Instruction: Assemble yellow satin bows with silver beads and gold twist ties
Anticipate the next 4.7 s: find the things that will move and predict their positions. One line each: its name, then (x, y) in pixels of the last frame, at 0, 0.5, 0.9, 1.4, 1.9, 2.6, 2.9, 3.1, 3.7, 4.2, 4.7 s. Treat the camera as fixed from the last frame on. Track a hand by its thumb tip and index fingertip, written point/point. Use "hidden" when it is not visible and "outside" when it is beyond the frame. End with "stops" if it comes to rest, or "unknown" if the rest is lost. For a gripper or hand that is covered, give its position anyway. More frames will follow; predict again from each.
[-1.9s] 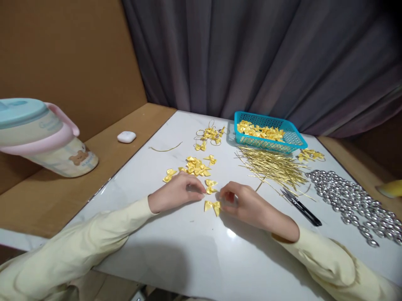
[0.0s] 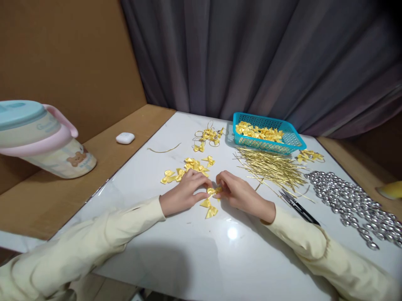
yellow satin bow: (209, 161) (209, 161) (209, 161) (209, 161) (209, 161) (209, 161) (206, 175) (231, 205) (234, 202) (223, 214) (223, 219)
left hand: (210, 194)/(213, 190) (211, 194)/(210, 191) (213, 190)/(209, 194) (214, 196)/(209, 195) (213, 196)/(208, 197) (202, 179)/(205, 177) (208, 183)/(211, 172) (209, 182)/(212, 175) (216, 203)/(221, 199) (218, 215)/(221, 212) (218, 216)/(221, 217)
right hand: (219, 194)/(219, 187) (217, 195)/(221, 189) (216, 196)/(223, 191) (224, 195)/(224, 194) (224, 196)/(225, 195) (212, 165)/(214, 164) (212, 179)/(211, 178) (212, 180)/(208, 178) (232, 200)/(230, 200) (227, 214)/(229, 210) (227, 216)/(228, 217)

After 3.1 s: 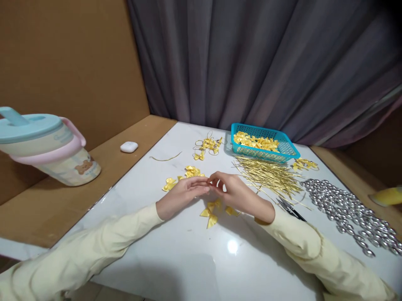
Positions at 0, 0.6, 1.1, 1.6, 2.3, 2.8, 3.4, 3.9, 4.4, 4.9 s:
yellow satin bow: (231, 211) (234, 208) (224, 219) (224, 225) (224, 223) stops
left hand: (210, 188)/(213, 182) (217, 209)/(222, 206) (219, 221)/(222, 218) (220, 222)/(222, 223) (221, 222)/(216, 222) (221, 220)/(215, 220) (220, 221)/(215, 220) (220, 220)/(215, 220) (219, 214)/(217, 220) (217, 211)/(217, 217)
right hand: (213, 187)/(209, 185) (232, 207)/(230, 207) (227, 220)/(229, 216) (228, 222)/(228, 223) (226, 235)/(230, 220) (227, 227)/(230, 221) (227, 227)/(230, 222) (230, 225)/(230, 222) stops

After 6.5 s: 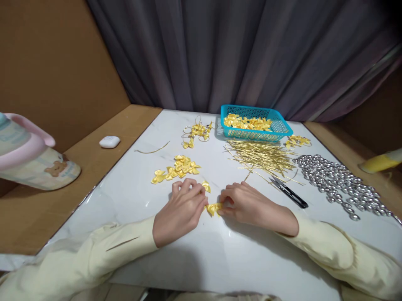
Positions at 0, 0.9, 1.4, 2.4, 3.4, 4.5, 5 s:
yellow satin bow: (214, 208) (214, 209) (213, 206) (203, 196) stops
yellow satin bow: hidden hidden hidden (188, 166) (223, 187) (218, 204) (217, 206)
left hand: (206, 200)/(207, 206) (206, 201)/(206, 207) (202, 191)/(202, 197) (179, 170)/(184, 168) (213, 221)/(219, 221) (212, 206)/(214, 202) (212, 206)/(213, 205)
right hand: (222, 209)/(222, 208) (222, 209)/(222, 209) (225, 209)/(221, 201) (192, 167)/(188, 164) (233, 183)/(227, 183) (221, 204)/(221, 202) (221, 205)/(225, 204)

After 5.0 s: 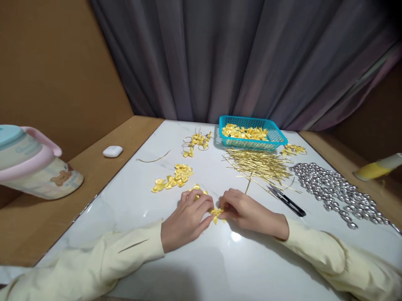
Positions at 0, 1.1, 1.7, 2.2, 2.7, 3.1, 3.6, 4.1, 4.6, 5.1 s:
right hand: (221, 214)/(224, 212) (228, 217)/(225, 215) (229, 219)/(226, 215) (228, 215)/(225, 212) (227, 217)/(220, 214) (227, 216)/(220, 212) (226, 215)/(223, 213) (228, 216)/(223, 213) stops

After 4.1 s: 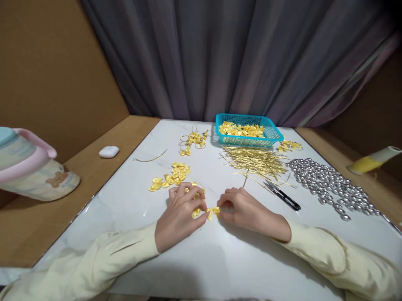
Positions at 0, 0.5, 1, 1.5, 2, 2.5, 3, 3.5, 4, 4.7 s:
left hand: (206, 211)/(204, 215) (206, 209)/(205, 214) (208, 210)/(206, 214) (207, 210)/(206, 214) (208, 209)/(206, 215) (208, 209)/(206, 216) (204, 207)/(204, 215) (204, 209)/(204, 216) (204, 209)/(205, 217) (204, 203)/(205, 203)

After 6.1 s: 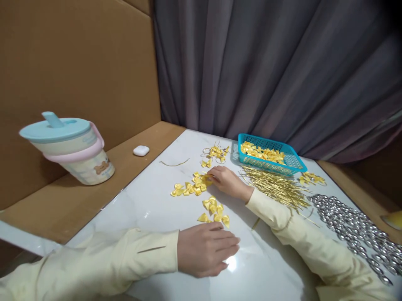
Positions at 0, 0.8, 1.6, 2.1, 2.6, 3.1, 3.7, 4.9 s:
yellow satin bow: (208, 179) (247, 228) (239, 237) (240, 236) (239, 240) (239, 240) stops
left hand: (229, 266)/(240, 252) (237, 235)/(245, 222) (235, 237)/(241, 231) (237, 234)/(238, 235) (236, 235)/(236, 237) (234, 236)/(232, 236) (234, 239)/(230, 236) (231, 239)/(229, 237)
right hand: (212, 177)/(207, 178) (257, 225)/(250, 218) (246, 231)/(242, 234) (245, 236)/(241, 232) (246, 235)/(239, 238) (244, 237)/(241, 235) (243, 243)/(243, 234) (245, 245)/(244, 239)

